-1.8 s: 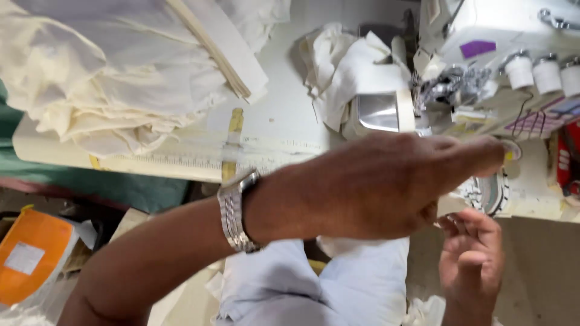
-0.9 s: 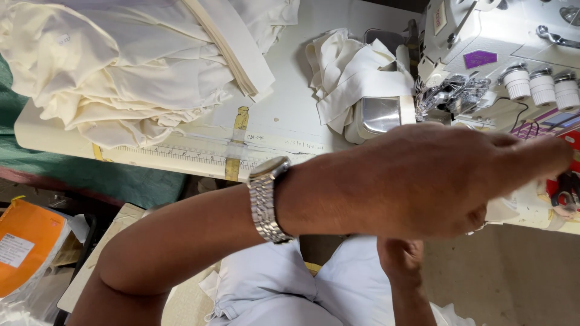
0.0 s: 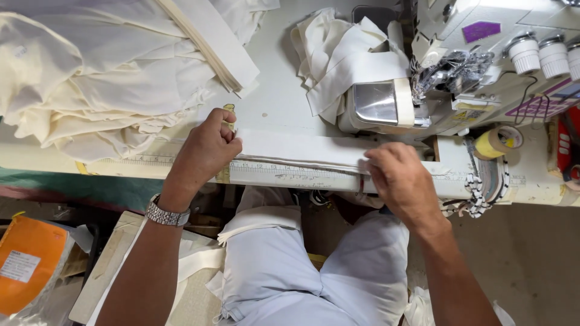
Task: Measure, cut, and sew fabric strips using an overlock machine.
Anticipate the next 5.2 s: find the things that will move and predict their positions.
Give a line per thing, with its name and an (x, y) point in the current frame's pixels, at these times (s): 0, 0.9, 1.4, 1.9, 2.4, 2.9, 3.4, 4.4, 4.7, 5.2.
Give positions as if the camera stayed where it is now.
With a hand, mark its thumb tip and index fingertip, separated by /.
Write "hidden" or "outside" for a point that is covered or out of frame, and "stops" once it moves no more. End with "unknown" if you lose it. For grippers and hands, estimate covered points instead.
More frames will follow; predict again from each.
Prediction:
black-handled scissors: (574, 163) hidden hidden hidden (567, 151) outside (378, 241) (363, 219) (356, 196) (364, 189)
stack of white fabric strips: (304, 149) (299, 152) (300, 152) (294, 148) (284, 145) (284, 145) (284, 145) (281, 153) (283, 153) (289, 155)
left hand: (238, 145)/(233, 124) (238, 143)/(243, 133) (239, 137)/(241, 138) (235, 137)/(237, 131) (319, 164)/(324, 155) (337, 157)/(334, 154) (343, 162)/(343, 156) (342, 160)/(340, 157) (342, 159)/(343, 156) (345, 166)/(347, 163)
right hand: (367, 166)/(367, 156) (361, 164)/(353, 152) (361, 165)/(356, 155) (361, 164)/(355, 156) outside (536, 139)/(542, 130) (384, 282)/(359, 259) (369, 251)/(351, 234) (361, 227)/(343, 212) (361, 220)/(338, 212)

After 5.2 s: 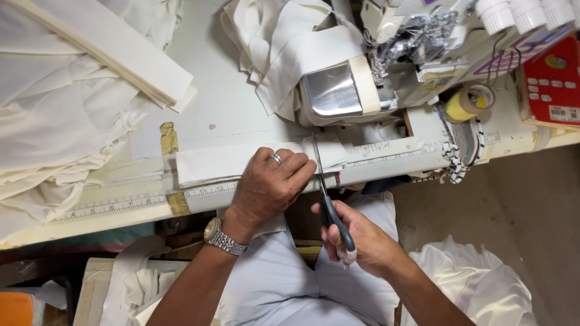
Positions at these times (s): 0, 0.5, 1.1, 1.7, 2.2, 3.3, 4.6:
black-handled scissors: (328, 204) (344, 230) (551, 90) hidden hidden outside outside
white fabric strip: hidden hidden hidden (248, 159) (250, 164) (370, 88) (314, 70)
left hand: (307, 166)/(308, 162) (308, 176)/(310, 167) (213, 155)/(190, 136) (176, 169)/(164, 161) (186, 180)/(190, 171) (372, 83)/(375, 79) (239, 211)/(236, 202)
right hand: (334, 228)/(312, 212) (338, 264)/(326, 225) (576, 106)/outside (309, 157)/(312, 148) (302, 164)/(301, 142) (411, 86)/(426, 74) (308, 163)/(300, 125)

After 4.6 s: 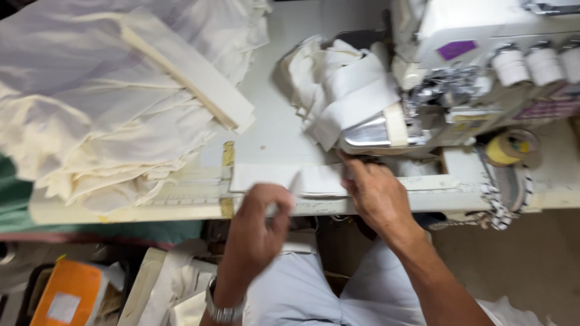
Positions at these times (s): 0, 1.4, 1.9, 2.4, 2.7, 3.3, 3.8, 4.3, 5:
white fabric strip: (317, 179) (358, 91) (359, 100) (359, 100) (359, 100) (359, 100) hidden hidden hidden
white fabric strip: hidden hidden (288, 176) (293, 176) (290, 174) (342, 127) (408, 127) (382, 88) (361, 103)
left hand: (290, 208)/(289, 199) (343, 107)/(344, 86) (235, 178)/(232, 177) (240, 175)/(237, 170) (239, 175)/(236, 168) (271, 94)/(276, 82) (406, 127)/(411, 119) (388, 116)/(398, 106) (238, 180)/(233, 179)
right hand: (347, 184)/(343, 151) (440, 134)/(453, 133) (340, 179)/(343, 174) (342, 178)/(346, 172) (341, 177)/(345, 167) (415, 157)/(419, 150) (442, 131)/(451, 118) (440, 124)/(453, 123) (344, 183)/(347, 176)

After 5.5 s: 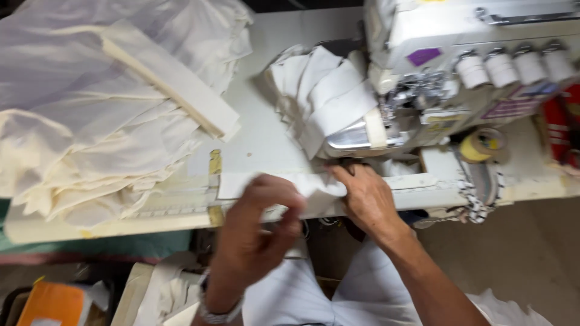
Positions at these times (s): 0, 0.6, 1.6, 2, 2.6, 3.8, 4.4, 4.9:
white fabric strip: (315, 188) (387, 137) (335, 111) (335, 111) (335, 111) hidden hidden hidden
white fabric strip: hidden hidden (274, 188) (277, 188) (279, 186) (388, 134) (336, 110) (336, 110)
left hand: (297, 221)/(299, 202) (377, 139)/(390, 129) (220, 197)/(214, 196) (236, 194)/(238, 195) (224, 188)/(223, 185) (377, 133)/(377, 128) (222, 177)/(210, 167) (236, 197)/(237, 194)
right hand: (348, 189)/(329, 167) (415, 137)/(420, 127) (329, 187)/(332, 182) (328, 190)/(332, 178) (329, 189)/(332, 175) (414, 133)/(421, 122) (390, 171)/(393, 166) (325, 192)/(329, 179)

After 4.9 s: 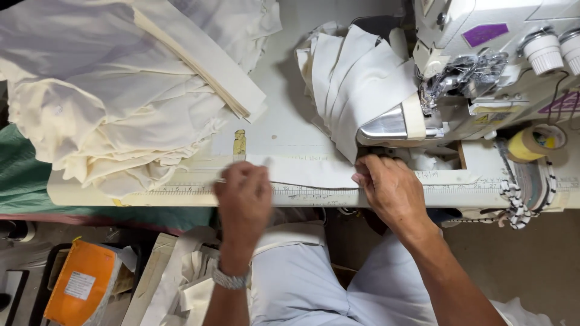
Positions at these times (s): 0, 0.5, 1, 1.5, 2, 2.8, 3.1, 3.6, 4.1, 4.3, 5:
white fabric strip: (308, 171) (375, 123) (428, 126) (390, 93) (380, 92) (380, 92) hidden hidden hidden hidden hidden
white fabric strip: hidden hidden hidden hidden (296, 173) (374, 124) (414, 126) (372, 85) stops
stack of white fabric strips: (292, 235) (292, 235) (292, 235) (292, 235) (292, 235) (292, 235) (292, 235) (292, 235) (292, 235) (292, 235) (271, 238)
left hand: (266, 175)/(267, 172) (307, 82)/(313, 71) (426, 118)/(426, 114) (370, 105)/(375, 86) (246, 175)/(241, 174) (313, 99)/(323, 81) (416, 125)/(421, 118) (373, 108)/(374, 109) (307, 148)/(306, 125) (249, 234)/(248, 227) (241, 247)/(232, 232)
right hand: (356, 178)/(361, 165) (448, 152)/(454, 140) (466, 125)/(478, 112) (459, 130)/(477, 126) (354, 177)/(357, 171) (450, 141)/(456, 124) (466, 127)/(479, 114) (462, 125)/(479, 122) (417, 228)/(423, 219) (404, 266)/(405, 260) (336, 265)/(335, 256)

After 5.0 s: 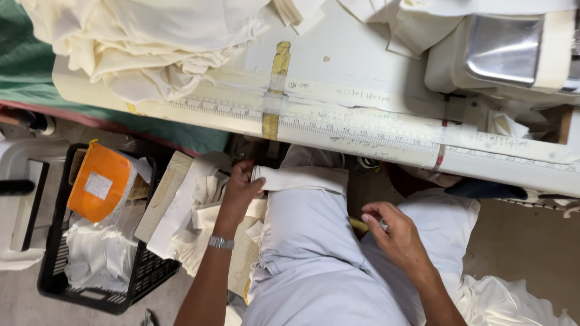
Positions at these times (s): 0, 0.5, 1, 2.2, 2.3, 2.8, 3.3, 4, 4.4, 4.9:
stack of white fabric strips: (299, 179) (409, 205) (432, 193) (436, 196) (435, 196) (436, 197) (438, 193) (439, 201) (441, 201) (440, 212)
left hand: (262, 181)/(254, 164) (389, 230)/(392, 164) (405, 215)/(417, 167) (411, 215)/(425, 172) (412, 217)/(424, 171) (414, 201)/(425, 163) (407, 204)/(430, 167) (411, 199)/(429, 165) (409, 202)/(427, 172) (421, 190)/(436, 158)
right hand: (365, 220)/(365, 211) (391, 223)/(412, 181) (419, 207)/(429, 201) (431, 200)/(436, 197) (432, 201)/(435, 201) (435, 210)/(438, 210) (430, 198)/(436, 183) (432, 207)/(433, 204) (432, 204)/(436, 190) (431, 212)/(440, 212)

